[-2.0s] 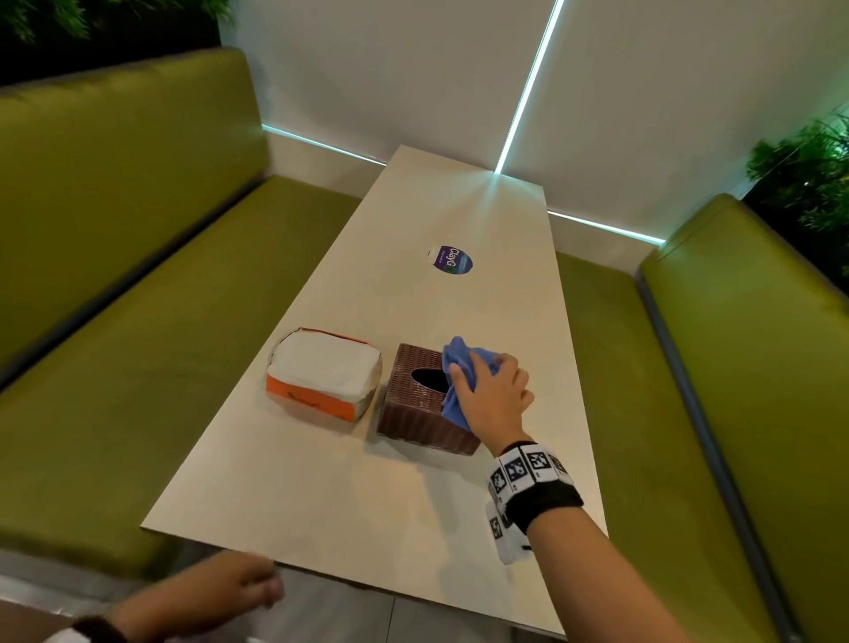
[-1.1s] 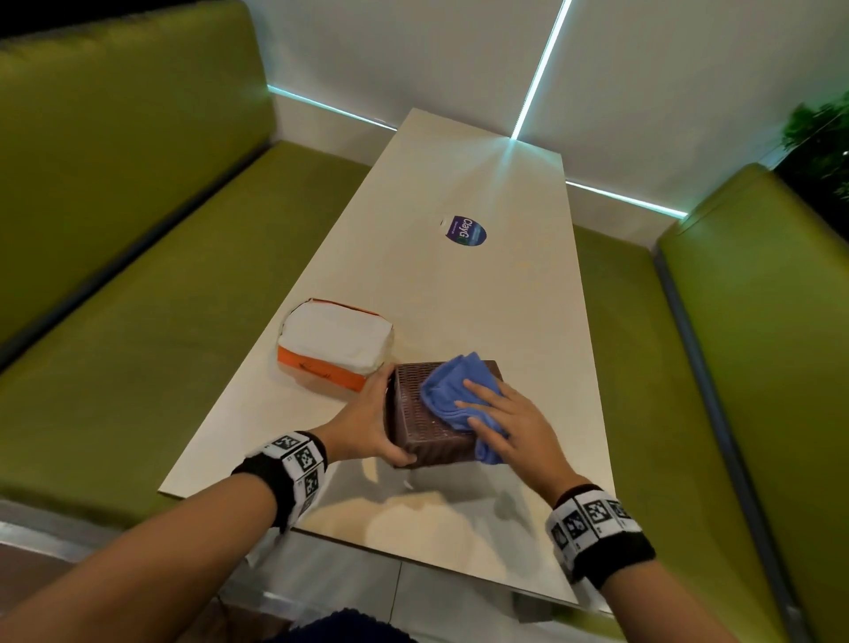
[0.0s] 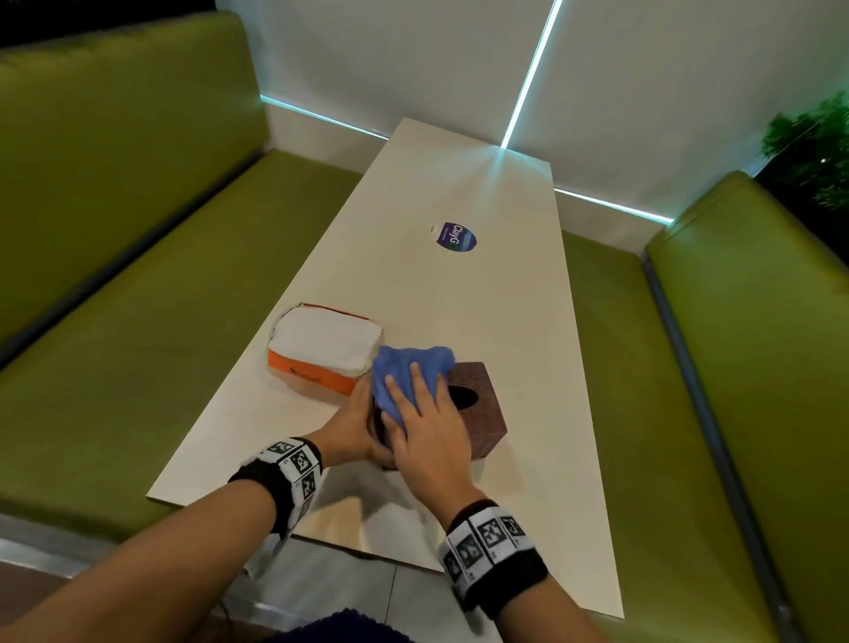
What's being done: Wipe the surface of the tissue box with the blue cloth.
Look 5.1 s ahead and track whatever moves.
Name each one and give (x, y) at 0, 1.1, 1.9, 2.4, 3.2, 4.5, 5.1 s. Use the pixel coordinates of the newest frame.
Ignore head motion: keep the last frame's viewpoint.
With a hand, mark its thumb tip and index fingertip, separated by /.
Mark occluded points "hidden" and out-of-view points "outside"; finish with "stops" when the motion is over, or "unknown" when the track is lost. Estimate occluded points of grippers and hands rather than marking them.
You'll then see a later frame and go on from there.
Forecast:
blue cloth: (407, 373) (503, 376) (432, 380) (426, 390) (483, 364) (454, 395) (510, 403)
right hand: (391, 414)/(390, 379) (490, 393)/(502, 369) (396, 398)/(386, 370) (389, 400)/(395, 391) (472, 365)/(475, 356) (435, 418)/(432, 404) (496, 426)/(494, 406)

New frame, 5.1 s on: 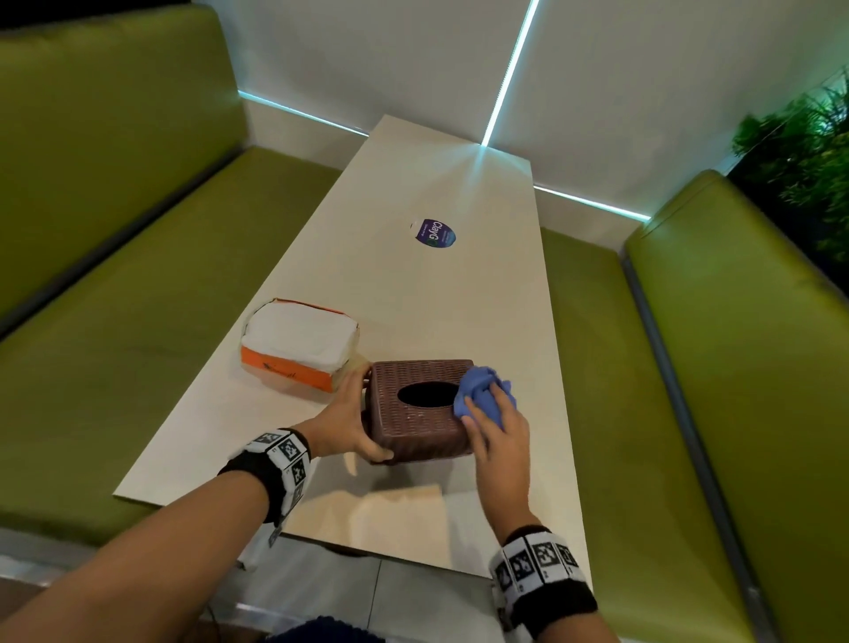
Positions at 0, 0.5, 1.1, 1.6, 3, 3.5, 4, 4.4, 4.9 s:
blue cloth: (483, 394) (449, 394) (506, 437) (503, 412) (396, 369) (404, 366) (414, 365) (411, 365) (521, 414)
brown woven tissue box: (422, 408) (420, 408) (441, 408) (434, 393) (444, 393) (447, 391) (452, 392) (451, 391) (421, 391)
brown tissue box base panel: hidden hidden hidden (433, 430) (462, 417) (468, 415) (473, 414) (471, 415) (430, 418)
left hand: (395, 457)/(381, 364) (400, 453)/(372, 366) (412, 412)/(398, 373) (402, 440)/(391, 353) (380, 400)/(387, 385) (391, 377)/(389, 385) (389, 419)/(387, 367) (402, 405)/(391, 387) (393, 429)/(379, 369)
right hand: (469, 417)/(468, 398) (419, 412)/(416, 398) (518, 398)/(496, 404) (501, 366)/(488, 391) (364, 401)/(363, 391) (370, 398)/(369, 384) (385, 389)/(384, 370) (383, 388)/(381, 373) (559, 398)/(529, 387)

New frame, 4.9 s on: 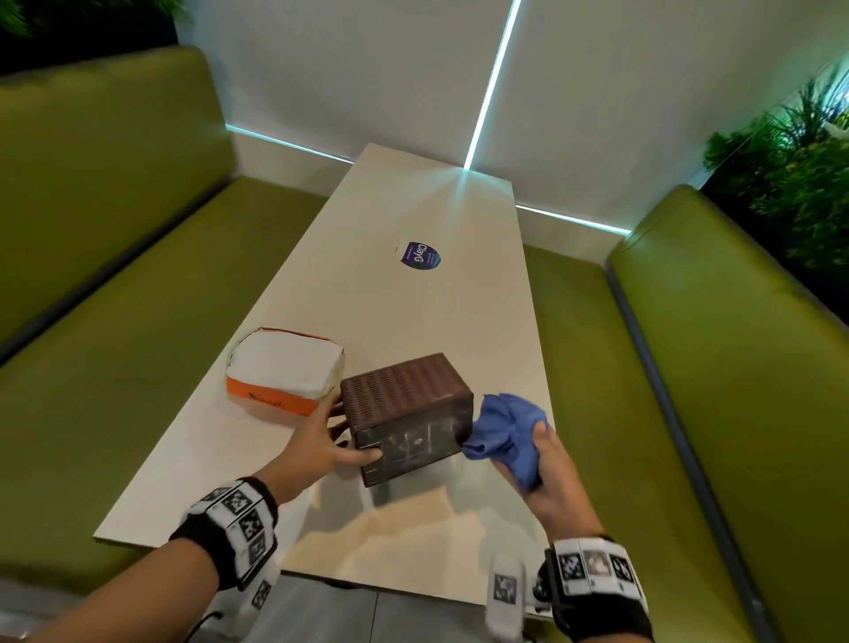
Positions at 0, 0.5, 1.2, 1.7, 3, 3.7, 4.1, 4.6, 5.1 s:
blue cloth: (507, 434) (463, 477) (467, 386) (408, 376) (446, 495) (399, 359) (443, 358) (397, 356) (463, 367)
brown woven tissue box: (406, 415) (422, 396) (410, 411) (414, 416) (412, 393) (429, 415) (394, 399) (427, 402) (397, 395)
brown tissue box base panel: (415, 441) (431, 417) (410, 449) hidden (416, 418) (402, 457) (400, 442) (457, 422) (406, 434)
left hand: (379, 455)/(364, 395) (392, 453)/(387, 399) (412, 448)/(385, 367) (400, 426)/(391, 383) (385, 431)/(383, 382) (411, 449)/(388, 373) (402, 444)/(367, 358) (396, 442)/(371, 365) (371, 444)/(345, 356)
right hand: (542, 416)/(513, 406) (455, 451)/(439, 420) (461, 364)/(471, 328) (371, 408)/(380, 381) (448, 452)/(427, 424) (392, 387)/(395, 347) (414, 366)/(410, 349) (359, 373)/(358, 349) (460, 343)/(438, 341)

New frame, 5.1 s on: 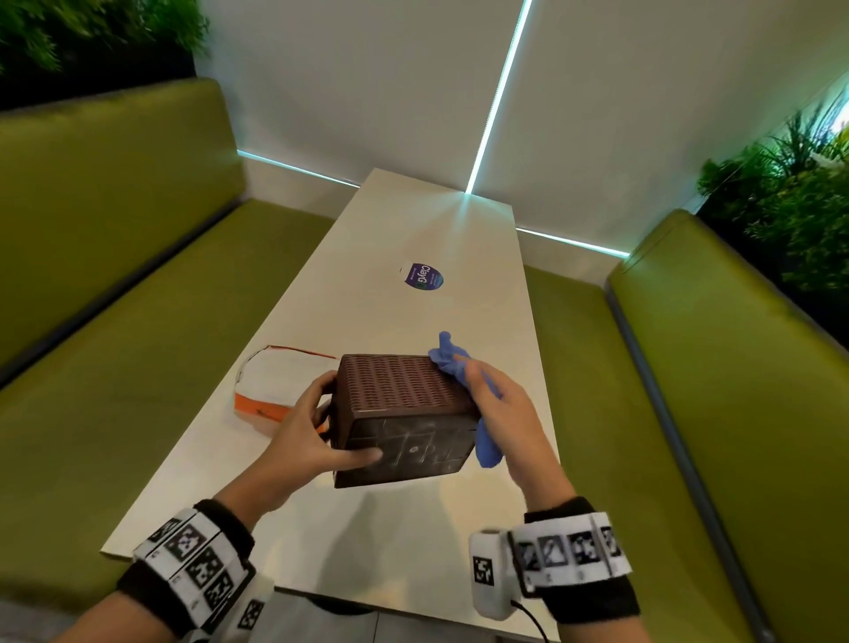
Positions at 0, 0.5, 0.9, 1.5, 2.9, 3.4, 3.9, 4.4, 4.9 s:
blue cloth: (467, 384) (460, 385) (416, 497) (495, 412) (452, 428) (473, 405) (477, 446) (486, 471) (480, 425)
brown woven tissue box: (403, 411) (401, 425) (403, 402) (409, 397) (374, 410) (399, 378) (421, 394) (419, 443) (406, 446)
brown tissue box base panel: (411, 449) (409, 464) (407, 419) (404, 439) (378, 409) (402, 372) (424, 381) (421, 426) (408, 430)
left hand: (378, 459)/(353, 373) (381, 474)/(353, 382) (367, 443)/(365, 400) (396, 431)/(381, 351) (366, 398)/(375, 398) (376, 364)/(386, 367) (403, 391)/(398, 397) (380, 492)/(379, 382) (376, 494)/(361, 397)
right hand: (465, 361)/(443, 359) (457, 380)/(445, 382) (446, 461)/(420, 428) (467, 409)/(504, 354) (457, 408)/(442, 380) (462, 396)/(491, 354) (471, 409)/(479, 382) (472, 431)/(459, 424) (472, 423)/(481, 398)

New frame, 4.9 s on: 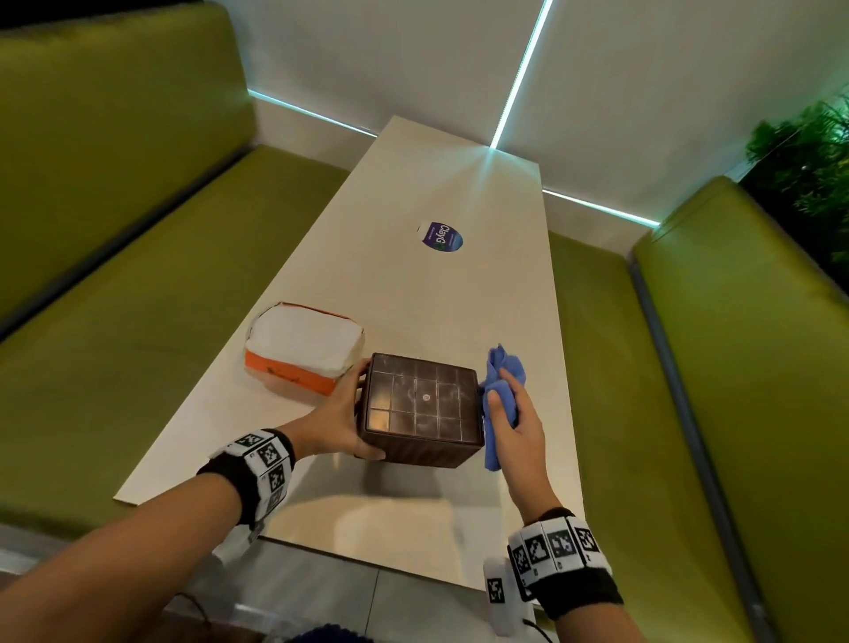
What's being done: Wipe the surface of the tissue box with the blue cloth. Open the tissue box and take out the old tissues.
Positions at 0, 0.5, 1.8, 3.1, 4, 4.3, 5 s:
blue cloth: (499, 398) (414, 404) (481, 404) (435, 361) (509, 396) (502, 433) (501, 431)
brown woven tissue box: (421, 414) (426, 411) (419, 413) (410, 415) (424, 413) (423, 407) (417, 397)
left hand: (389, 460)/(375, 361) (388, 455)/(376, 386) (392, 461)/(378, 362) (390, 465)/(363, 365) (386, 463)/(368, 364) (386, 455)/(370, 359) (374, 437)/(379, 348)
right hand: (491, 395)/(502, 369) (389, 450)/(391, 417) (470, 432)/(472, 402) (414, 385)/(413, 367) (497, 409)/(500, 399) (499, 401)/(503, 385) (453, 439)/(442, 335)

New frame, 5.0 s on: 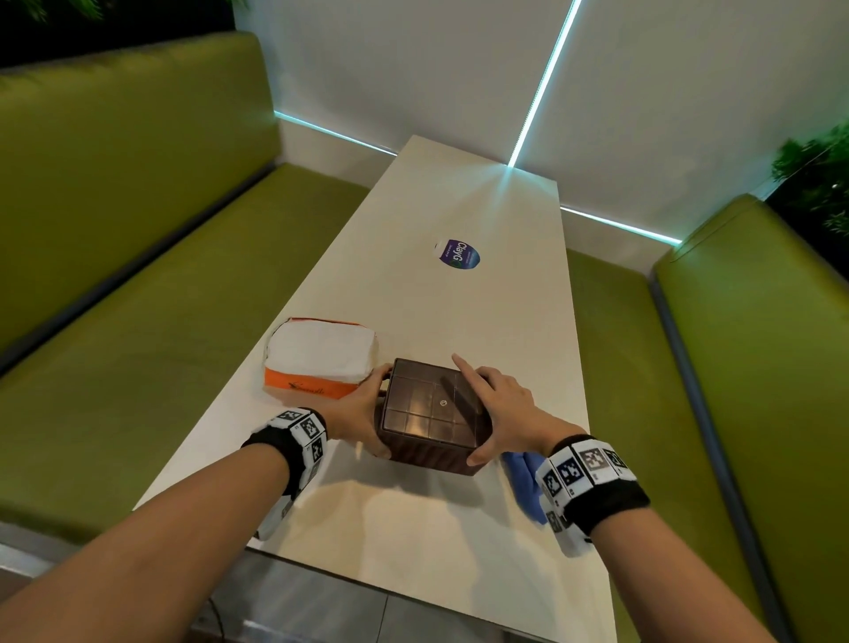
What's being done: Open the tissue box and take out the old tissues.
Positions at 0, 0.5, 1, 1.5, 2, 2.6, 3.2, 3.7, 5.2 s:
brown tissue box base panel: (435, 402) (438, 401) (515, 327) (432, 545) (419, 536) (410, 542) stops
stack of white tissues: (321, 350) (321, 350) (321, 350) (321, 350) (321, 350) (340, 350) (309, 387) (309, 386) (355, 298)
left hand: (388, 457)/(395, 365) (388, 456)/(397, 364) (411, 455)/(398, 373) (381, 466)/(371, 393) (328, 428)/(336, 399) (317, 334)/(337, 330) (305, 398)/(322, 352) (307, 404)/(302, 367) (331, 276)/(337, 265)
right hand: (468, 462)/(458, 355) (470, 456)/(445, 380) (540, 360)/(514, 350) (465, 502)/(451, 501) (444, 487)/(444, 487) (433, 463)/(431, 457) (318, 377)/(318, 357) (316, 382)/(338, 366) (411, 297)/(387, 297)

